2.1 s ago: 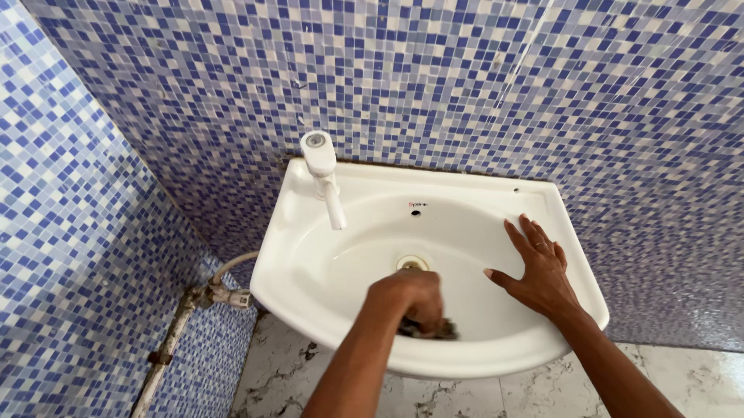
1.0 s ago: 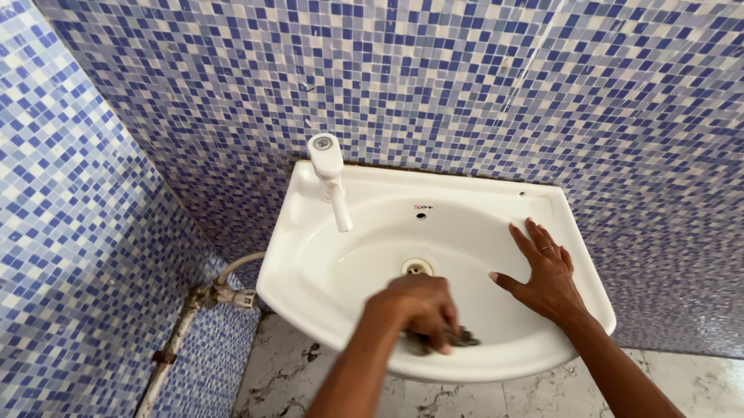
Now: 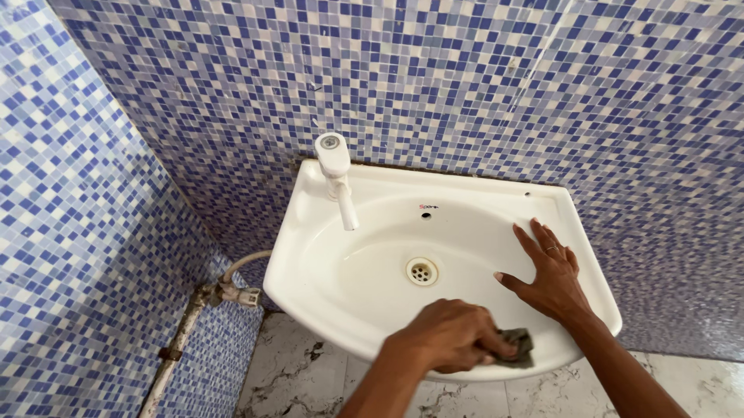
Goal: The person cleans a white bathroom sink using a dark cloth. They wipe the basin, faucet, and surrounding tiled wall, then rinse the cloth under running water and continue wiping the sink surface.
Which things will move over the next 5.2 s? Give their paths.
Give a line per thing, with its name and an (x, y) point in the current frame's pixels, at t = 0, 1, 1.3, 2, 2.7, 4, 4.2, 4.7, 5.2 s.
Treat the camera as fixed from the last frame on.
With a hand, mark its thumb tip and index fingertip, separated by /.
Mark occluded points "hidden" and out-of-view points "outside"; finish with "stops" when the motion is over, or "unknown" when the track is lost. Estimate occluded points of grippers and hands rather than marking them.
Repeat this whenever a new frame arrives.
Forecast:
dark cleaning cloth: (510, 348) (536, 349) (473, 355) (485, 347) (468, 345) (447, 345) (404, 328) (462, 345) (399, 344)
left hand: (484, 368)/(508, 359) (503, 364)/(535, 367) (440, 361)/(466, 361) (454, 357)/(482, 351) (439, 349)/(465, 345) (446, 352)/(469, 342) (387, 335)/(396, 329) (453, 358)/(462, 342) (367, 348)/(398, 343)
right hand: (495, 280)/(516, 228) (498, 282)/(515, 234) (499, 283)/(516, 235) (501, 297)/(502, 260) (480, 316)/(479, 300) (494, 265)/(518, 213) (496, 267)/(517, 214) stops

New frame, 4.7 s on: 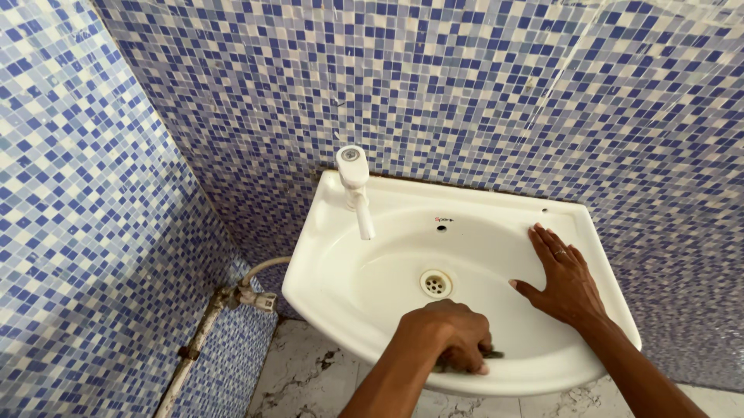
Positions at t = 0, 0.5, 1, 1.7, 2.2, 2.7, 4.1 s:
dark cleaning cloth: (474, 356) (412, 351) (489, 378) (336, 286) (317, 255) (347, 229) (340, 233)
left hand: (464, 369)/(474, 354) (380, 353)/(411, 350) (465, 385)/(474, 378) (323, 278)/(327, 277) (332, 275)/(333, 277) (343, 240)/(347, 235) (341, 252)/(344, 252)

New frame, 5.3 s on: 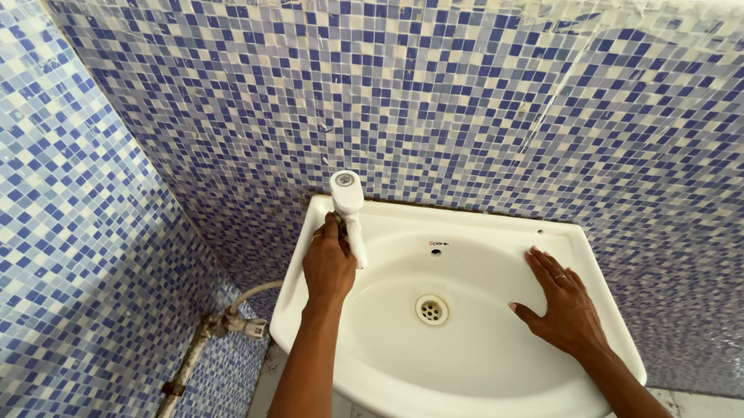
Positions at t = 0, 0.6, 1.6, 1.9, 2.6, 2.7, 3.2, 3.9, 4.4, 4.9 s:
dark cleaning cloth: (341, 230) (329, 231) (326, 218) (319, 244) (333, 221) (331, 220) (343, 246) (383, 230) (432, 222) (380, 213)
left hand: (346, 241)/(327, 215) (327, 243)/(323, 228) (321, 224)/(323, 215) (314, 263)/(323, 247) (332, 249)/(330, 217) (333, 252)/(331, 220) (337, 287)/(343, 254) (371, 267)/(380, 228) (438, 249)/(437, 219) (399, 233)/(378, 210)
right hand: (510, 307)/(527, 251) (510, 307)/(526, 251) (512, 304)/(526, 251) (512, 303)/(527, 251) (501, 311)/(517, 250) (495, 307)/(511, 245) (493, 309)/(508, 242) stops

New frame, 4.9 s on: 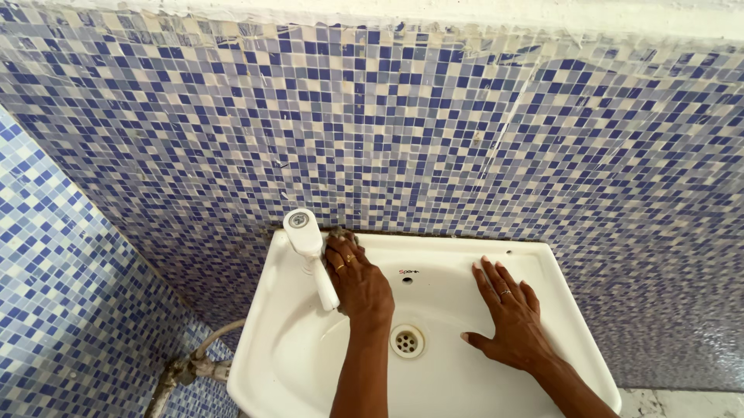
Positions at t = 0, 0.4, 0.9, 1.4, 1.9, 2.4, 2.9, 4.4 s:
dark cleaning cloth: (344, 242) (406, 247) (359, 242) (389, 249) (372, 247) (367, 246) (373, 241) (453, 251)
left hand: (364, 262)/(342, 239) (409, 274)/(412, 237) (376, 267)/(351, 234) (408, 273)/(390, 242) (377, 263)/(365, 242) (389, 267)/(376, 249) (385, 278)/(366, 243) (454, 305)/(450, 252)

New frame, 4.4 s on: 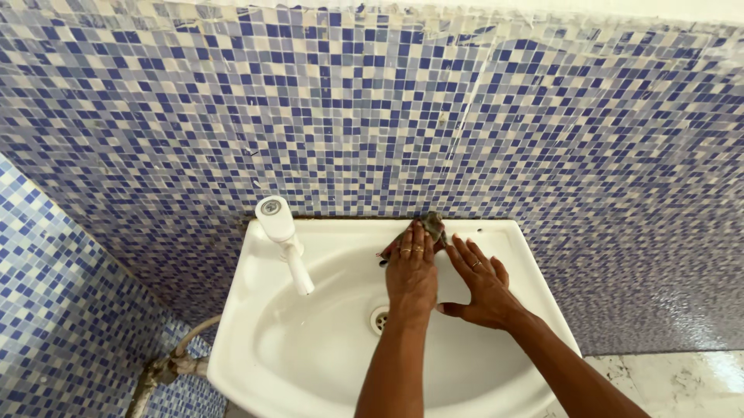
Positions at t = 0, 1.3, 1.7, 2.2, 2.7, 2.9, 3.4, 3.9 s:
dark cleaning cloth: (428, 230) (434, 231) (414, 231) (456, 241) (468, 238) (466, 237) (508, 286) (502, 260)
left hand: (430, 281)/(426, 231) (435, 278)/(433, 226) (436, 291)/(414, 231) (458, 289)/(458, 239) (467, 257)/(464, 229) (466, 265)/(467, 232) (510, 337)/(506, 300) (504, 305)/(497, 257)
right hand: (438, 311)/(449, 243) (440, 308)/(452, 239) (440, 307)/(455, 240) (472, 298)/(461, 238) (479, 283)/(466, 230) (477, 279)/(467, 226) (515, 342)/(508, 272) (507, 315)/(496, 248)

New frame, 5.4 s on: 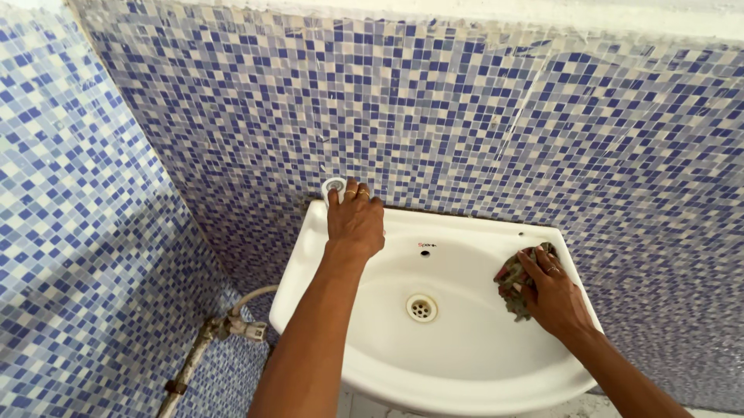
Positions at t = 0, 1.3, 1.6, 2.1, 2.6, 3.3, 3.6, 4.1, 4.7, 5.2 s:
dark cleaning cloth: (521, 280) (519, 281) (520, 278) (438, 245) (390, 236) (369, 253) (371, 260) (377, 269) (382, 266) (386, 269)
left hand: (378, 234)/(372, 212) (350, 221)/(360, 199) (352, 220)/(359, 202) (354, 219)/(358, 206) (354, 219)/(357, 204) (355, 220)/(355, 207) (357, 223)/(359, 203) (367, 226)/(356, 210) (370, 223)/(356, 209) (375, 221)/(359, 207)
right hand: (519, 289)/(521, 254) (520, 287)/(522, 255) (524, 276)/(520, 250) (452, 240)/(444, 219) (399, 225)/(385, 213) (350, 246)/(360, 235) (352, 249)/(360, 254) (360, 251)/(366, 255) (365, 249)/(372, 249) (367, 248)/(374, 255)

